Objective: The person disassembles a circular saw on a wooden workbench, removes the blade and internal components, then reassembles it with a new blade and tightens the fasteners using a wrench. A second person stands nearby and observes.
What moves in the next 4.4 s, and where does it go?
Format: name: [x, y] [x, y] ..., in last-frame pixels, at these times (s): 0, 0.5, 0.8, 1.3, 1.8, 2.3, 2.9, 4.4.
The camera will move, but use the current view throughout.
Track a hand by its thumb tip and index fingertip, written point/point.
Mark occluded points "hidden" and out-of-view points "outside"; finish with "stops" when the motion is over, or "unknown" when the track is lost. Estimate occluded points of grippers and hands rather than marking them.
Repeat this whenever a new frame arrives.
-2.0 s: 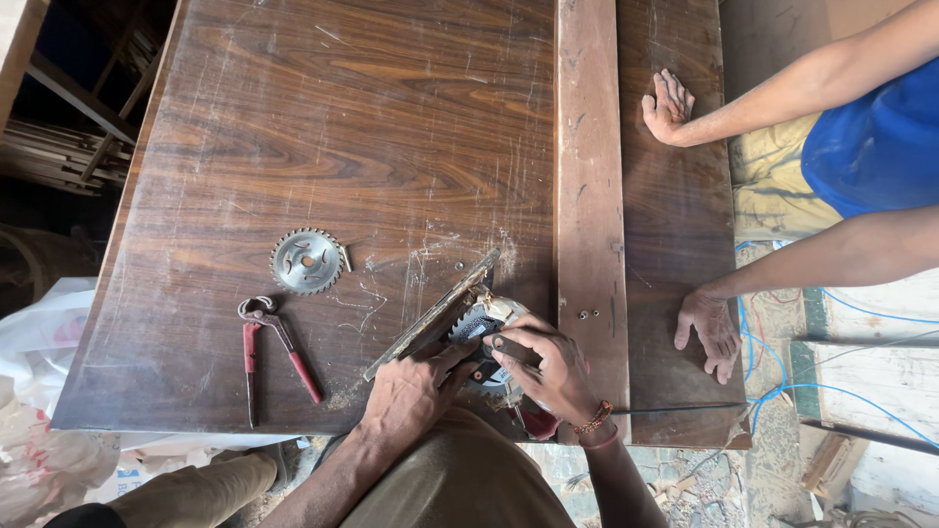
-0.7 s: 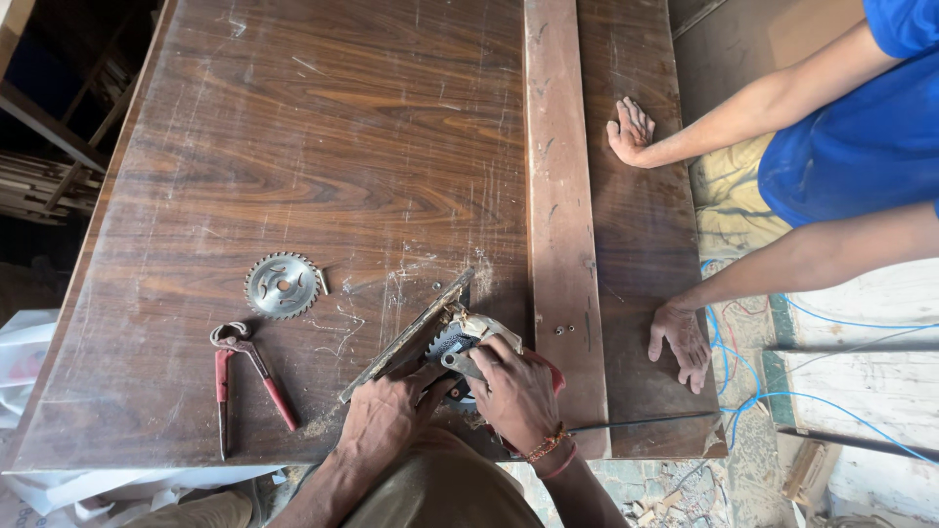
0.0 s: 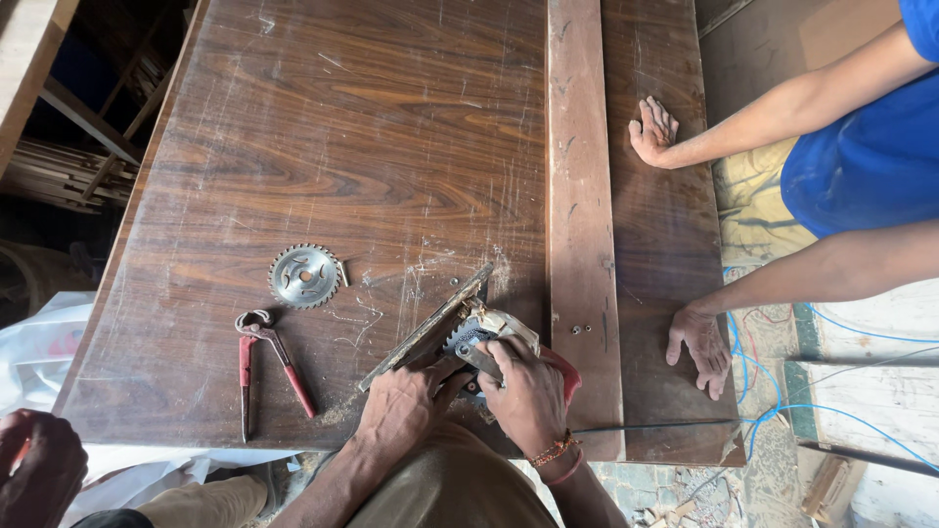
flat metal wrench: [484, 362] [502, 357] [502, 362] [506, 358] [512, 355] [514, 349] [506, 359] [503, 356]
left hand: [461, 383]/[457, 366] [457, 384]/[465, 359] [458, 383]/[464, 358] stops
right hand: [482, 371]/[482, 345] [480, 361]/[497, 324] [480, 362]/[507, 316] [480, 355]/[518, 307] [484, 355]/[528, 299] [486, 357]/[527, 299] [485, 360]/[518, 301] [477, 355]/[515, 305]

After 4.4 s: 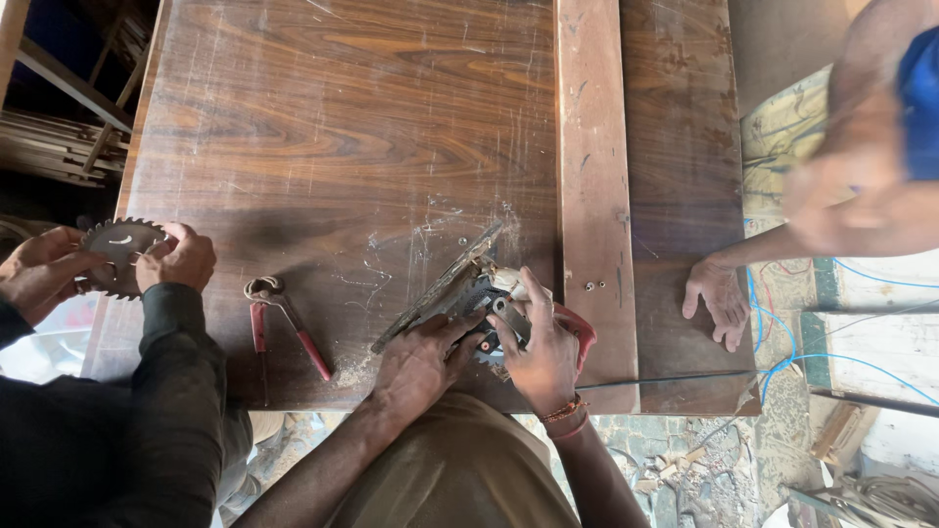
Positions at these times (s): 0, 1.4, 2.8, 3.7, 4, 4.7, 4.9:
flat metal wrench: [516, 321] [509, 327] [523, 336] [504, 337] [505, 330] [504, 332] [513, 329]
right hand: [491, 321]/[527, 270] [508, 333]/[511, 265] [519, 347]/[524, 324] [504, 371]/[503, 335] [511, 362]/[504, 332] [506, 362]/[502, 329] [516, 353]/[515, 316]

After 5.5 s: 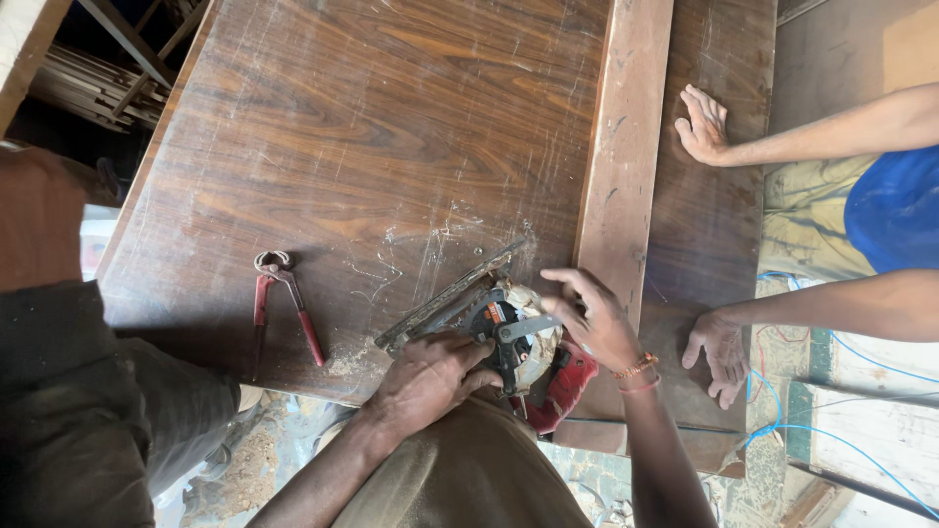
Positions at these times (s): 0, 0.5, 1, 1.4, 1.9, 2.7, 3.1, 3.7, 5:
flat metal wrench: [533, 324] [533, 308] [526, 307] [518, 304] [549, 306] [534, 359] [539, 359] [547, 345] [558, 329]
left hand: [498, 385]/[490, 345] [504, 392]/[491, 352] [526, 413]/[488, 339] [529, 403]/[488, 345] [535, 410]/[489, 333] [530, 416]/[482, 337] [530, 414]/[483, 336] [528, 416]/[499, 333] [536, 431]/[528, 378]
right hand: [544, 306]/[544, 277] [578, 246]/[526, 262] [572, 234]/[522, 273] [529, 227]/[534, 271] [592, 275]/[573, 286] [556, 358]/[553, 349] [560, 356]/[564, 345] [569, 315]/[572, 308] [609, 269]/[576, 302]

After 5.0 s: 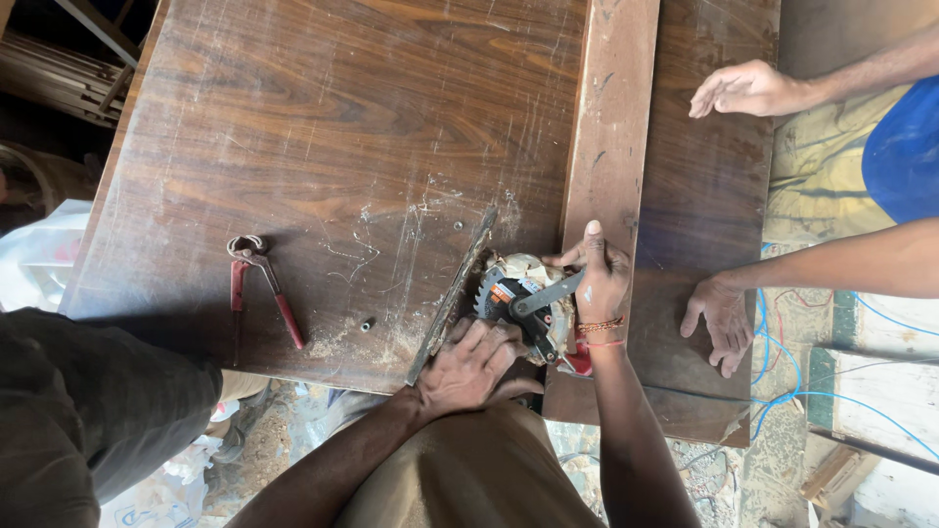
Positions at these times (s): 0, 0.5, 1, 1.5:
circular saw with red handle: [514, 308] [498, 318] [494, 318] [489, 318]
flat metal wrench: [550, 295] [531, 314] [535, 305] [516, 313]
left hand: [532, 397]/[521, 345] [501, 386]/[481, 341] [498, 381]/[471, 330] [478, 367]/[410, 281]
right hand: [596, 229]/[567, 267] [574, 275]/[546, 277] [575, 306]/[557, 284] [559, 316]/[551, 310]

